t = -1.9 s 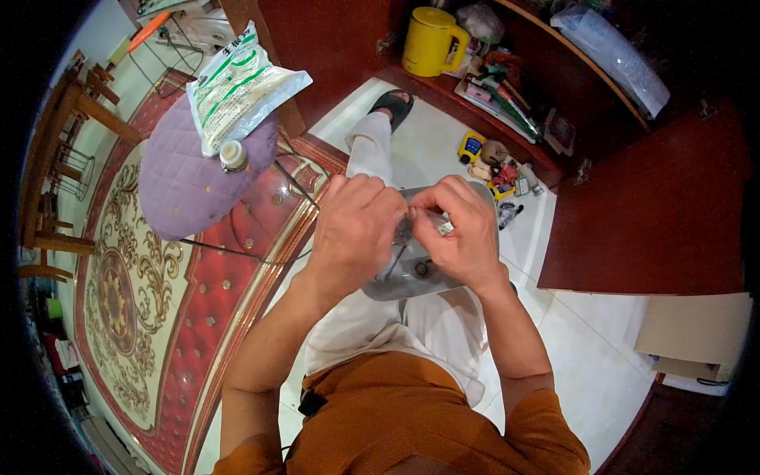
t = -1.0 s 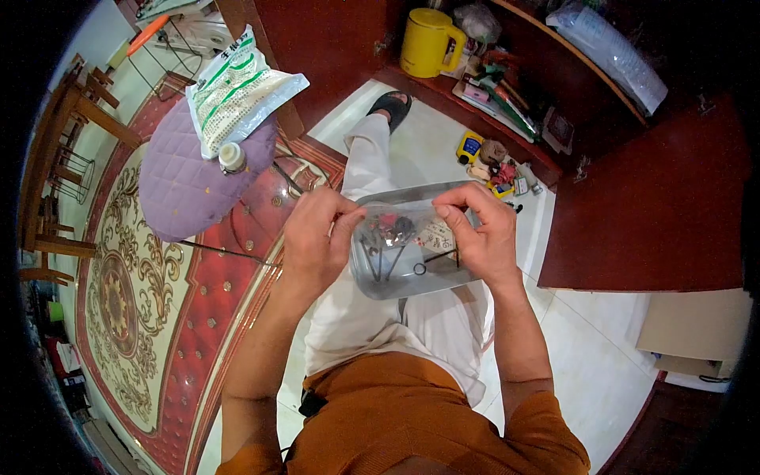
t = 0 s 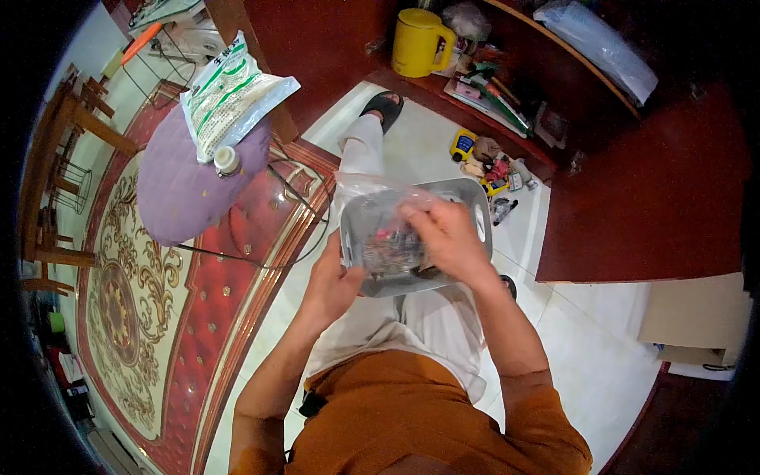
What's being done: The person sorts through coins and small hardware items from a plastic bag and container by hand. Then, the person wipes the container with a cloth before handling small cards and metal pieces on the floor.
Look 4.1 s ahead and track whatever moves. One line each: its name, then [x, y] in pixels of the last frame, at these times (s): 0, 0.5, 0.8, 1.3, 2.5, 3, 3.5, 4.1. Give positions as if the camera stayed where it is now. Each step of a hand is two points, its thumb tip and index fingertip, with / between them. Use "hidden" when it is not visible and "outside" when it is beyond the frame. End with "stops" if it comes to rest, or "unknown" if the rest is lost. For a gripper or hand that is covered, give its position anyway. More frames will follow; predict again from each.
clear plastic bag of coins and hardware: [387, 232] [605, 173] [570, 165] [500, 218] [480, 204] hidden hidden hidden
gray plastic container: [414, 237] [424, 220] [426, 180] [440, 181] [454, 166] [483, 184] [489, 189] [476, 179]
pink-red cloth: hidden hidden hidden hidden hidden [399, 198] [413, 193] [470, 202]
bunch of long nails: [397, 241] [417, 231] [416, 187] [433, 186] [455, 189] stops
left hand: [357, 268]/[350, 224] [359, 263]/[357, 215] [370, 224]/[368, 190] [419, 204]/[405, 188] [424, 201]/[416, 169] [469, 225]/[465, 227] [402, 200]/[402, 186] [481, 227]/[495, 204]
right hand: [407, 212]/[401, 213] [641, 185]/[629, 172] [590, 173]/[579, 168] [518, 215]/[512, 218] [460, 224]/[457, 225] [504, 203]/[493, 199] [513, 200]/[506, 196] [501, 194]/[509, 169]

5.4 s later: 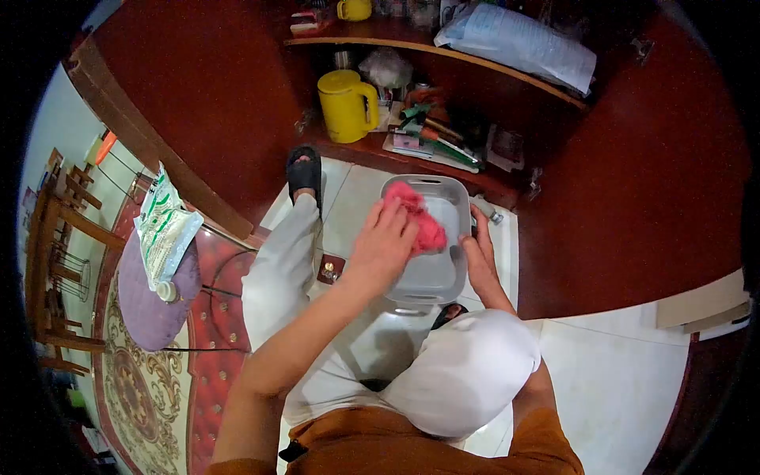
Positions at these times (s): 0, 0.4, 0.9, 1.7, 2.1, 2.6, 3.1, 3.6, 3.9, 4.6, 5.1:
gray plastic container: [425, 240] [426, 245] [421, 249] [477, 238] [472, 245] [458, 228] [434, 276] [472, 248] [491, 229] [407, 230] [425, 240]
pink-red cloth: [416, 220] [445, 274] [448, 225] [405, 235] [421, 211] [452, 278] [381, 199] [394, 240] [421, 273] [399, 223] [417, 274]
left hand: [401, 240]/[406, 213] [448, 275]/[448, 266] [458, 236]/[442, 213] [411, 262]/[408, 236] [422, 214]/[415, 205] [445, 285]/[442, 246] [394, 181]/[396, 172] [420, 214]/[420, 204] [427, 272]/[426, 255] [414, 214]/[402, 190] [428, 286]/[429, 275]
right hand: [459, 239]/[467, 205] [465, 241]/[475, 210] [465, 240]/[467, 218] [463, 250]/[453, 236] [444, 250]/[442, 233] [437, 245]/[437, 226] [432, 253]/[429, 230] [445, 249]/[448, 224] [472, 229]/[480, 215] [437, 221]/[451, 199] [455, 224]/[464, 208]

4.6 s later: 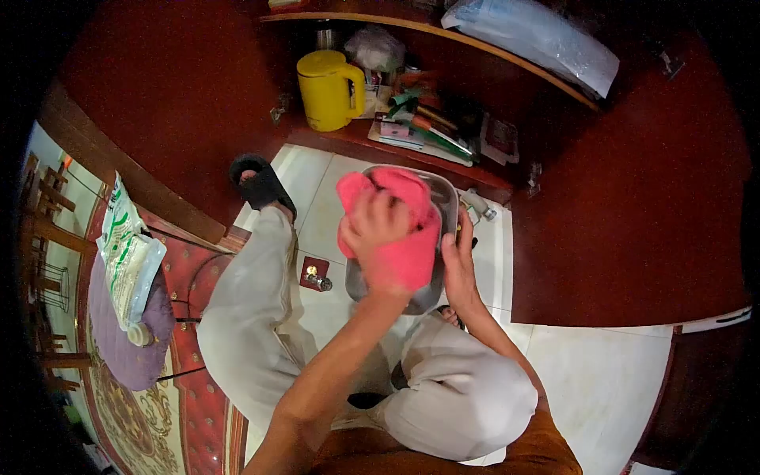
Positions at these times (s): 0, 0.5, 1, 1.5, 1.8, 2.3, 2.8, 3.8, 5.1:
gray plastic container: [404, 240] [422, 248] [402, 263] [436, 241] [439, 238] [349, 228] [362, 237] stops
pink-red cloth: [394, 232] [410, 280] [388, 246] [386, 342] [359, 344] stops
shiny round metal fitting: [323, 283] [323, 283] [323, 283] [323, 283] [323, 283] [323, 283] [322, 283] [380, 299] [366, 312]
bunch of long nails: [390, 261] [390, 261] [390, 261] [390, 261] [390, 261] [390, 261] [390, 261] [390, 261] [388, 278]
left hand: [416, 228]/[403, 200] [428, 302]/[429, 290] [436, 253]/[432, 239] [415, 298]/[406, 305] [397, 316]/[373, 282] [334, 264]/[331, 255] [326, 285]/[333, 285] [388, 304]/[384, 297] [319, 279]/[302, 276]
right hand: [443, 236]/[455, 207] [461, 237]/[468, 215] [438, 247]/[444, 220] [469, 233]/[477, 219] [476, 233]/[481, 221] [429, 256]/[425, 256] [391, 292]/[388, 282] [400, 291]/[401, 288] [395, 298]/[392, 287]

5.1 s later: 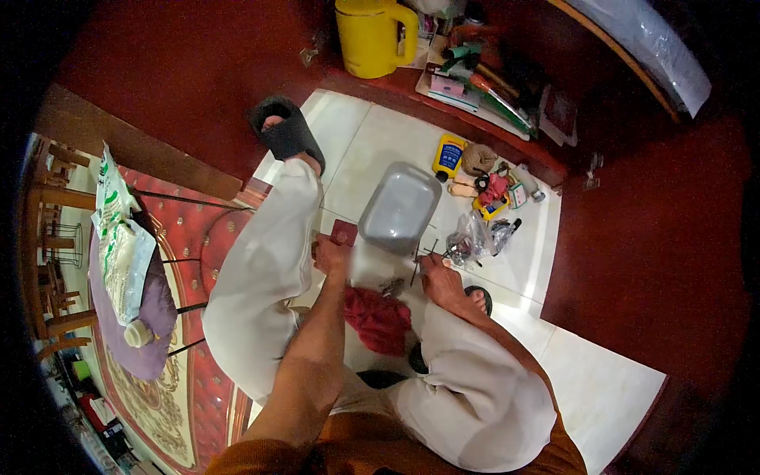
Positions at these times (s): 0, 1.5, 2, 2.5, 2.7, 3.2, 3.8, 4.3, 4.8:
dark red booklet with gold emblem: [342, 235] [470, 226] [399, 206] [400, 194] [398, 204] [417, 201] [394, 195] stops
small flat metal plate: hidden hidden hidden hidden hidden hidden [426, 259] [435, 263] [440, 266]
left hand: [344, 244]/[326, 238] [453, 244]/[450, 221] [392, 217]/[386, 205] [392, 196]/[389, 195] [386, 208]/[383, 207] [409, 209]/[407, 201] [401, 250]/[404, 237] [422, 268]/[420, 264] [424, 268]/[423, 268]
right hand: [427, 276]/[425, 263] [475, 227]/[475, 215] [468, 252]/[473, 238] [449, 282]/[450, 271] [439, 282]/[440, 272] [417, 261]/[419, 236] [432, 236]/[433, 225] [440, 259]/[440, 250] [442, 268]/[441, 262]

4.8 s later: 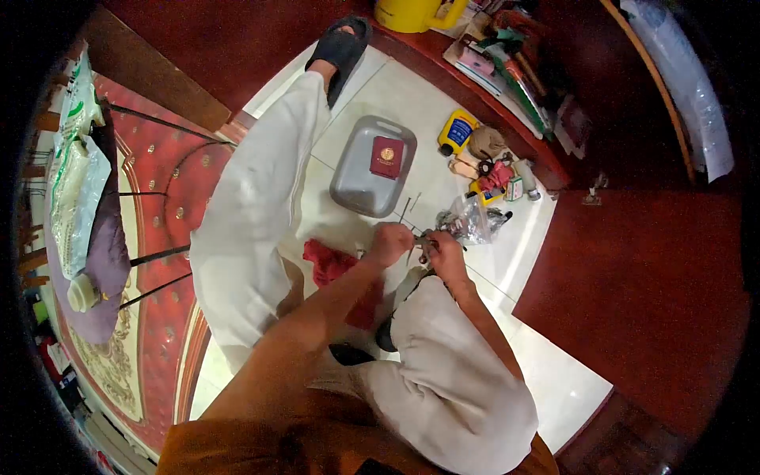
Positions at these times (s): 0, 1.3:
cream printed card: [411, 281] [375, 162]
small flat metal plate: [425, 242] [449, 217]
left hand: [410, 242]/[409, 241] [362, 171]/[364, 166]
right hand: [427, 245]/[428, 238] [452, 231]/[452, 227]

